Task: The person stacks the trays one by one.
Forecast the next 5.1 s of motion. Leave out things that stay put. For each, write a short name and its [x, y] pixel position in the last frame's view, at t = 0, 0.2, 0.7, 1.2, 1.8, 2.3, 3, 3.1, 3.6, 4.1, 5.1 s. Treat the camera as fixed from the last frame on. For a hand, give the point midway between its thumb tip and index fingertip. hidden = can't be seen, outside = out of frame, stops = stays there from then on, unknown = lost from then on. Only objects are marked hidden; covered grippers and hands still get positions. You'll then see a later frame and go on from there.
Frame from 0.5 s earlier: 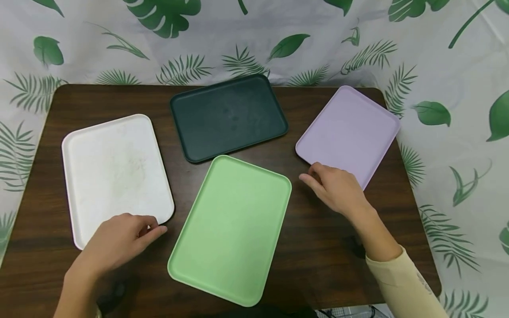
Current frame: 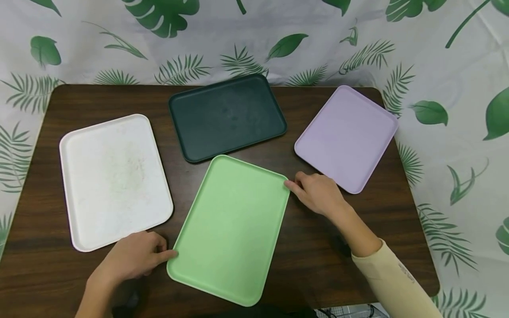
light green tray: [230, 230] [230, 230] [230, 230] [233, 231] [244, 229] [250, 229] stops
left hand: [172, 259] [173, 260] [172, 259] [175, 267] [189, 279] [203, 285] [205, 284] [205, 284] [205, 284] [206, 283] [209, 279]
right hand: [295, 187] [292, 189] [294, 187] [294, 184] [295, 175] [291, 169] stops

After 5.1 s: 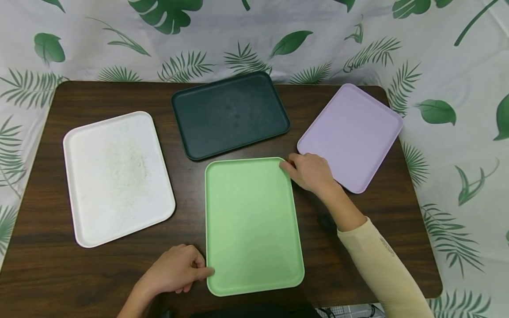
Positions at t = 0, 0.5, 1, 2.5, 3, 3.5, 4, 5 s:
lavender tray: [350, 138] [350, 138] [350, 138] [351, 138] [352, 138] [351, 139] [350, 139] [327, 132]
left hand: [211, 277] [222, 226] [272, 168] [298, 141] [298, 143] [298, 144] [300, 144] [273, 158]
right hand: [291, 168] [327, 170] [371, 179] [369, 184] [369, 184] [369, 186] [372, 185] [359, 184]

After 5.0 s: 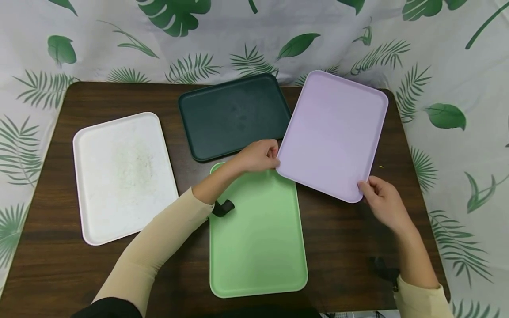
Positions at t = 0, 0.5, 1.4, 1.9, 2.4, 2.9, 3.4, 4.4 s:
lavender tray: [333, 135] [306, 141] [271, 170] [263, 189] [260, 207] [257, 219] [256, 226] [256, 226]
left hand: [278, 161] [254, 178] [225, 222] [218, 245] [216, 265] [214, 278] stops
right hand: [365, 189] [347, 194] [321, 218] [315, 235] [314, 251] [313, 263] [314, 268] [310, 270]

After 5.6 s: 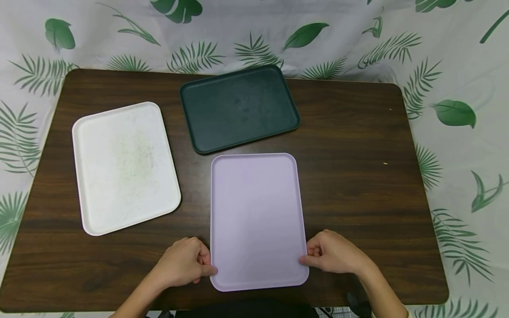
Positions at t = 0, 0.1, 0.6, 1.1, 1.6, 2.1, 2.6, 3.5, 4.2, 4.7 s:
left hand: [215, 273] [216, 273] [215, 273] [206, 264] [149, 222] [76, 219] [78, 223] [85, 222] stops
right hand: [311, 264] [311, 264] [311, 263] [301, 240] [252, 210] [213, 198] [193, 200] [183, 196] stops

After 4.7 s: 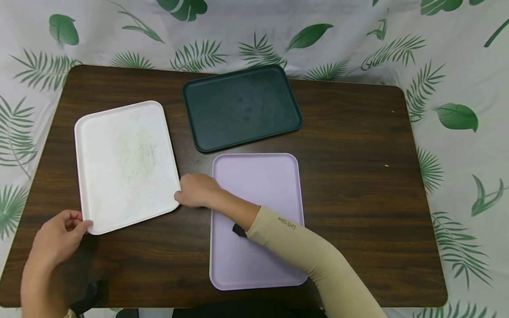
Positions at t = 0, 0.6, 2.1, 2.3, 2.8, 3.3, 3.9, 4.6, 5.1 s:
white stained tray: [127, 166] [127, 164] [186, 158] [194, 160] [212, 167] [232, 180] [250, 197] [256, 210] [258, 216]
left hand: [88, 220] [90, 222] [143, 211] [151, 213] [167, 220] [183, 231] [200, 245] [205, 260] [209, 268]
right hand: [188, 195] [193, 192] [248, 200] [254, 204] [271, 217] [288, 235] [305, 256] [311, 269] [315, 273]

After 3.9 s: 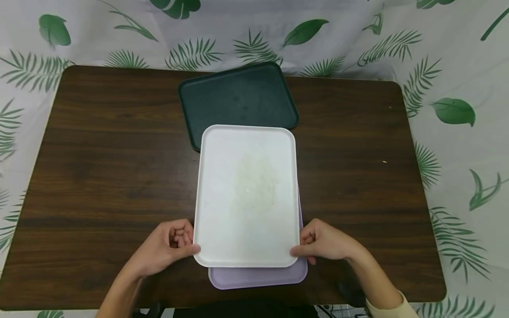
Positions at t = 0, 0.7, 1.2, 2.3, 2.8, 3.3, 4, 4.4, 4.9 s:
white stained tray: [247, 196] [254, 210] [256, 215] stops
left hand: [197, 246] [203, 261] [207, 268] [211, 269] [212, 270] [212, 270] [208, 253] [195, 232] [175, 194]
right hand: [303, 255] [310, 268] [314, 271] [314, 271] [313, 272] [313, 272] [315, 264] [318, 239] [321, 193]

